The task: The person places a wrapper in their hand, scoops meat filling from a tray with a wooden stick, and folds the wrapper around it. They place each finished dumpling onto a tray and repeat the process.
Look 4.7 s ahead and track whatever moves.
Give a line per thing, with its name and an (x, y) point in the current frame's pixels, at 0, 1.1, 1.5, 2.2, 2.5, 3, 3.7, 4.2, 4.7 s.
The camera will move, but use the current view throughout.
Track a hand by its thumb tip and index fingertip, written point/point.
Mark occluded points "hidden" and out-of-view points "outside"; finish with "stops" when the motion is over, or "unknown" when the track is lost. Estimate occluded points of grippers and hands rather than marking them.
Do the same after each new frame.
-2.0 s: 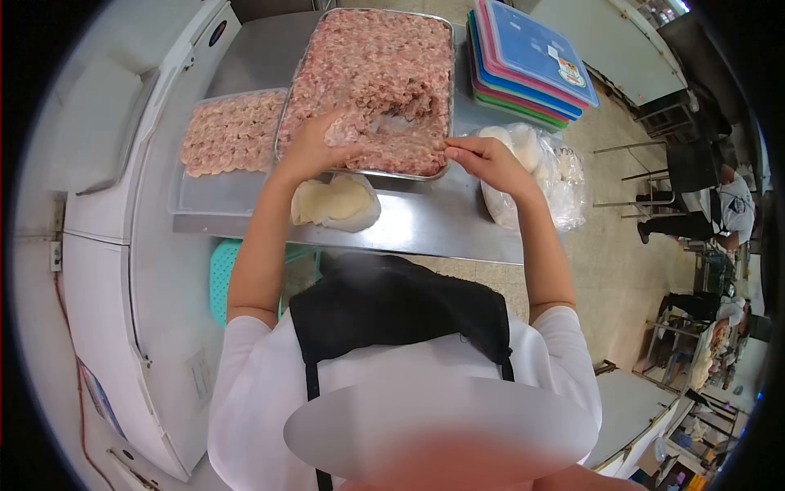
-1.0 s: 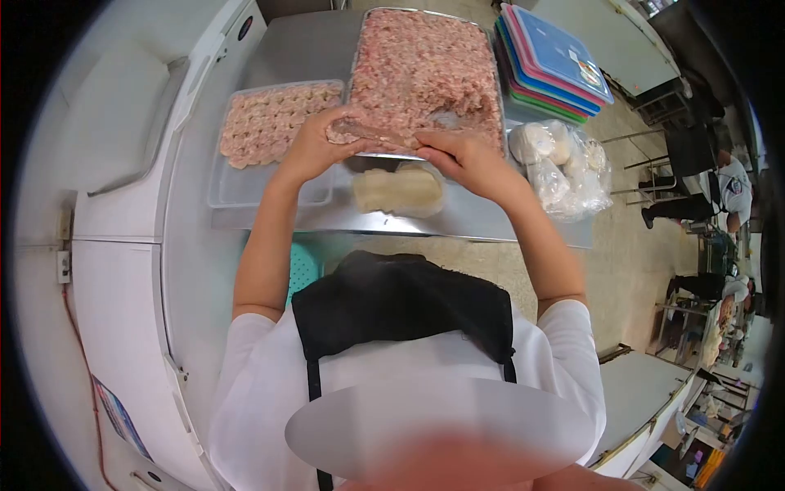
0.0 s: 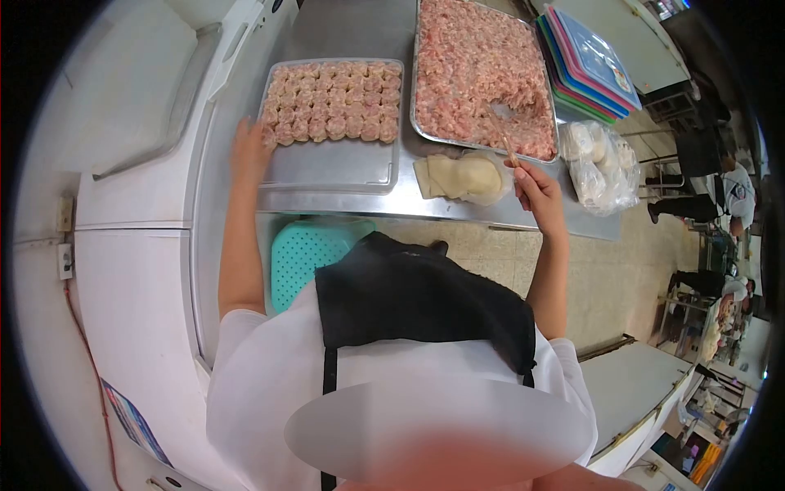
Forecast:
wooden spreading stick: (507, 142) (536, 123) (538, 126) (518, 134) (543, 111) (522, 103) (555, 107) (547, 114) (561, 133)
round dumpling wrapper: hidden hidden (492, 169) (459, 68) (476, 69) (473, 81) (525, 91) (504, 110) (528, 117)
left hand: (270, 146)/(263, 125) (487, 181)/(485, 169) (486, 168)/(482, 165) (458, 58)/(445, 52) (473, 54)/(476, 53) (444, 46)/(471, 56) (542, 112)/(541, 70) (519, 127)/(508, 111) (542, 137)/(533, 102)
right hand: (518, 169)/(507, 163) (556, 130)/(557, 132) (555, 137)/(554, 139) (532, 147)/(530, 148) (555, 126)/(550, 122) (544, 129)/(543, 120) (583, 138)/(568, 130) (571, 138)/(569, 122) (585, 150)/(574, 140)

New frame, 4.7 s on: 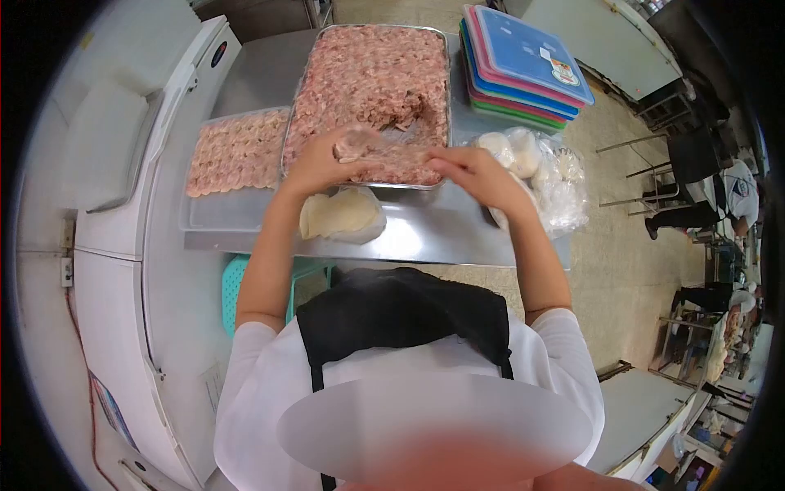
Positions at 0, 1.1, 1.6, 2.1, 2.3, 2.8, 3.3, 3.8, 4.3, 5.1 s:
wooden spreading stick: (402, 152) (320, 150) (369, 156) (398, 95) (401, 123) (393, 142) (384, 162) (378, 115) (401, 131) (361, 125)
round dumpling wrapper: (353, 146) (256, 196) (271, 191) stops
round dumpling wrapper: hidden hidden hidden hidden hidden (353, 209) (343, 193) (329, 116) (308, 111) (325, 120)
left hand: (369, 165)/(363, 127) (256, 208)/(248, 185) (272, 203)/(264, 174) (341, 228)/(345, 207) (352, 226)/(352, 210) (353, 217)/(350, 207) (330, 186)/(329, 185) (304, 101)/(329, 97) (271, 99)/(306, 93) (287, 102)/(329, 94)
right hand: (436, 166)/(430, 156) (341, 187)/(348, 175) (388, 186)/(397, 187) (420, 99)/(427, 100) (424, 130)/(426, 132) (412, 156)/(416, 156) (406, 169)/(412, 172) (388, 130)/(387, 143) (422, 146)/(432, 149) (401, 147)/(399, 137)

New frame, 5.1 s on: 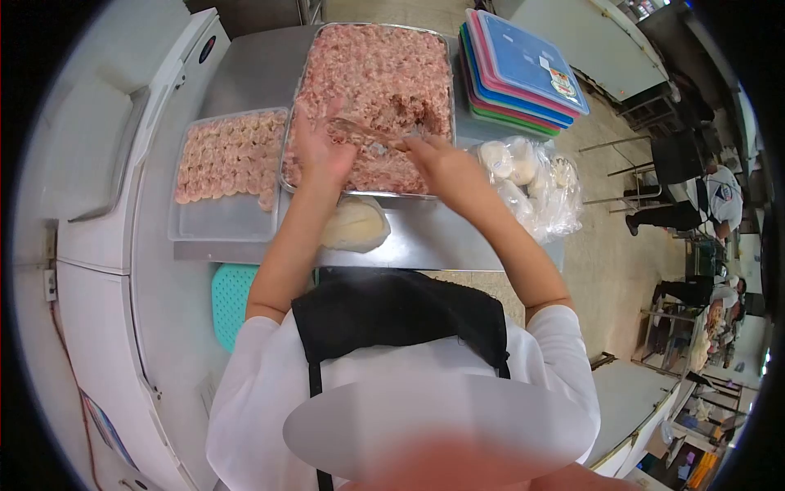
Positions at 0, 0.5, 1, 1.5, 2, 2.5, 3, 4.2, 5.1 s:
wooden spreading stick: (375, 135) (415, 147) (405, 152) (442, 143) (400, 166) (381, 153) (261, 212) (378, 219) (417, 116)
round dumpling wrapper: (334, 126) (354, 133) (355, 150) (362, 151) (366, 156) (313, 162) (256, 189) (251, 199) (253, 201)
left hand: (295, 105)/(337, 98) (376, 140)/(368, 101) (367, 164)/(357, 145) (384, 167)/(373, 128) (381, 177)/(379, 145) (327, 189)/(319, 138) (267, 216)/(267, 184) (258, 209)/(238, 173) (317, 213)/(318, 188)
right hand: (417, 160)/(415, 149) (443, 151)/(429, 158) (434, 159)/(428, 148) (472, 162)/(465, 156) (447, 181)/(442, 169) (432, 177)/(426, 166) (308, 226)/(313, 206) (390, 260)/(387, 248) (444, 120)/(446, 122)

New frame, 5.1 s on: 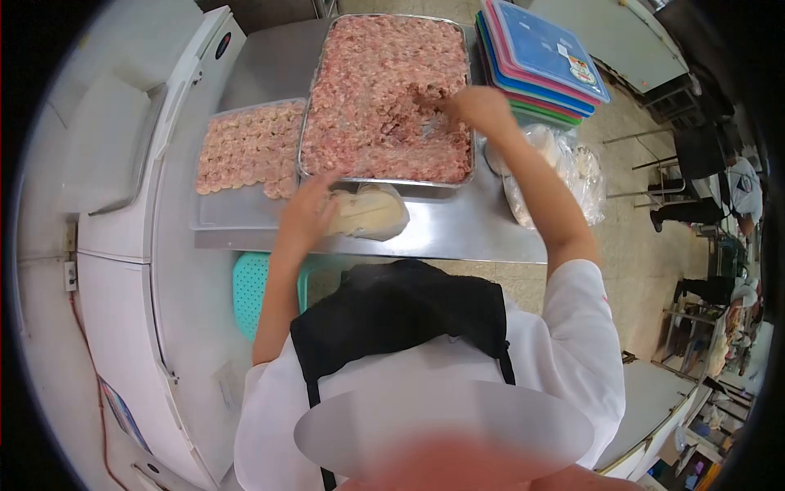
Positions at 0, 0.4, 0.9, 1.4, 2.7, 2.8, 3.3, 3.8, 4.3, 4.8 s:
wooden spreading stick: (434, 103) (425, 123) (429, 137) (423, 120) (413, 125) (406, 127) (448, 130) (432, 131) (376, 150) (312, 151)
round dumpling wrapper: hidden (376, 208) (330, 191) (332, 121) (375, 115) (378, 119) (381, 123) (388, 130) (343, 146) (233, 170)
left hand: (334, 200)/(334, 175) (373, 207)/(371, 200) (307, 172)/(323, 165) (316, 108)/(331, 100) (398, 132)/(399, 92) (404, 144)/(410, 117) (399, 145)/(387, 115) (408, 147)/(399, 118) (363, 163)/(359, 136) (241, 192)/(234, 164)
right hand: (461, 107)/(464, 109) (458, 129)/(460, 131) (456, 145)/(462, 146) (435, 126)/(440, 138) (456, 148)/(448, 139) (451, 154)/(441, 143) (488, 144)/(482, 132) (479, 152)/(472, 136) (431, 170)/(425, 155) (351, 183)/(349, 163)

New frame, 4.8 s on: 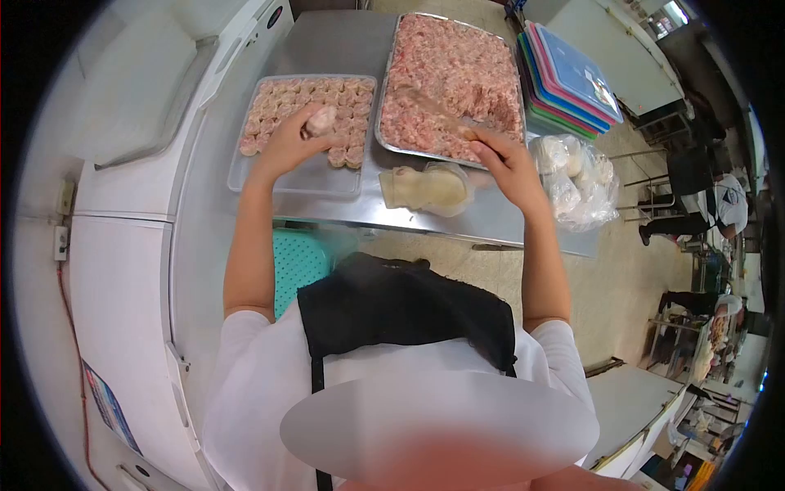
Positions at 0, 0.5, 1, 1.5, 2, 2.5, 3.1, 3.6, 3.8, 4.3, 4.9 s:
wooden spreading stick: (439, 113) (496, 157) (490, 146) (493, 131) (513, 131) (493, 130) (487, 140) (493, 131) (468, 133) (488, 136) (484, 132)
round dumpling wrapper: (321, 120) (321, 156) stops
round dumpling wrapper: hidden hidden hidden hidden hidden hidden hidden hidden hidden (455, 187) (451, 170)
left hand: (332, 143)/(323, 115) (328, 168)/(314, 123) (355, 166)/(357, 142) (394, 171)/(391, 166) (417, 148)/(410, 142) (358, 117)/(359, 102) (318, 134)/(313, 128) (440, 122)/(448, 106) (439, 124)/(443, 113) (450, 200)/(457, 188) (440, 154)/(443, 155)
right hand: (475, 147)/(470, 131) (506, 198)/(498, 189) (502, 170)/(498, 160) (514, 138)/(516, 140) (540, 143)/(542, 146) (521, 135)/(523, 137) (515, 140)/(520, 146) (521, 140)/(524, 145) (488, 141)/(492, 146) (514, 150)/(519, 153) (511, 141)/(513, 145)

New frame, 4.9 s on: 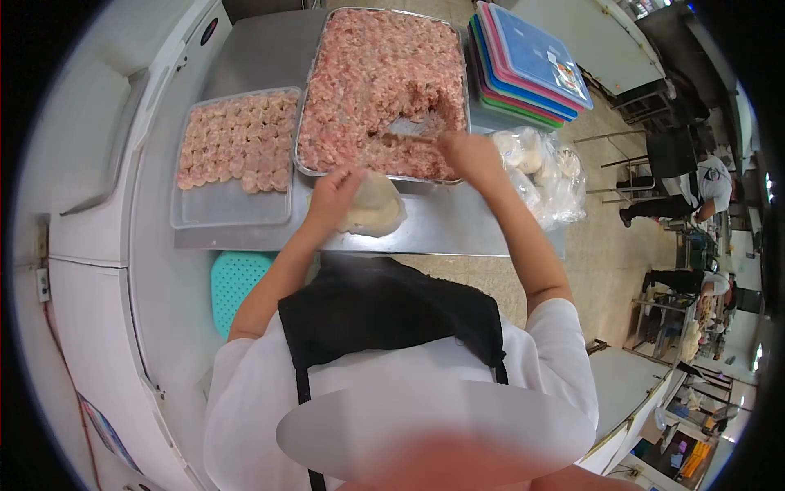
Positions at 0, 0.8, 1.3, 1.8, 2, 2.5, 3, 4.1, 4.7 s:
wooden spreading stick: (415, 139) (404, 166) (403, 160) (408, 120) (399, 115) (423, 125) (437, 120) (399, 115) (432, 85)
round dumpling wrapper: (373, 190) (356, 169) (355, 159) (351, 117) (373, 102) (361, 103) (380, 94) (378, 106) (369, 103)
left hand: (358, 174)/(363, 174) (351, 163)/(356, 148) (353, 153)/(359, 141) (333, 104)/(348, 96) (333, 70)/(372, 66) (324, 73)/(358, 76) (399, 100)/(391, 57) (396, 127)/(399, 99) (394, 112)/(378, 86)
right hand: (447, 147)/(450, 150) (420, 168)/(431, 176) (415, 166)/(423, 175) (425, 130)/(417, 147) (406, 139)/(402, 133) (454, 149)/(451, 136) (464, 131)/(455, 130) (443, 128)/(432, 120) (464, 109)/(458, 101)

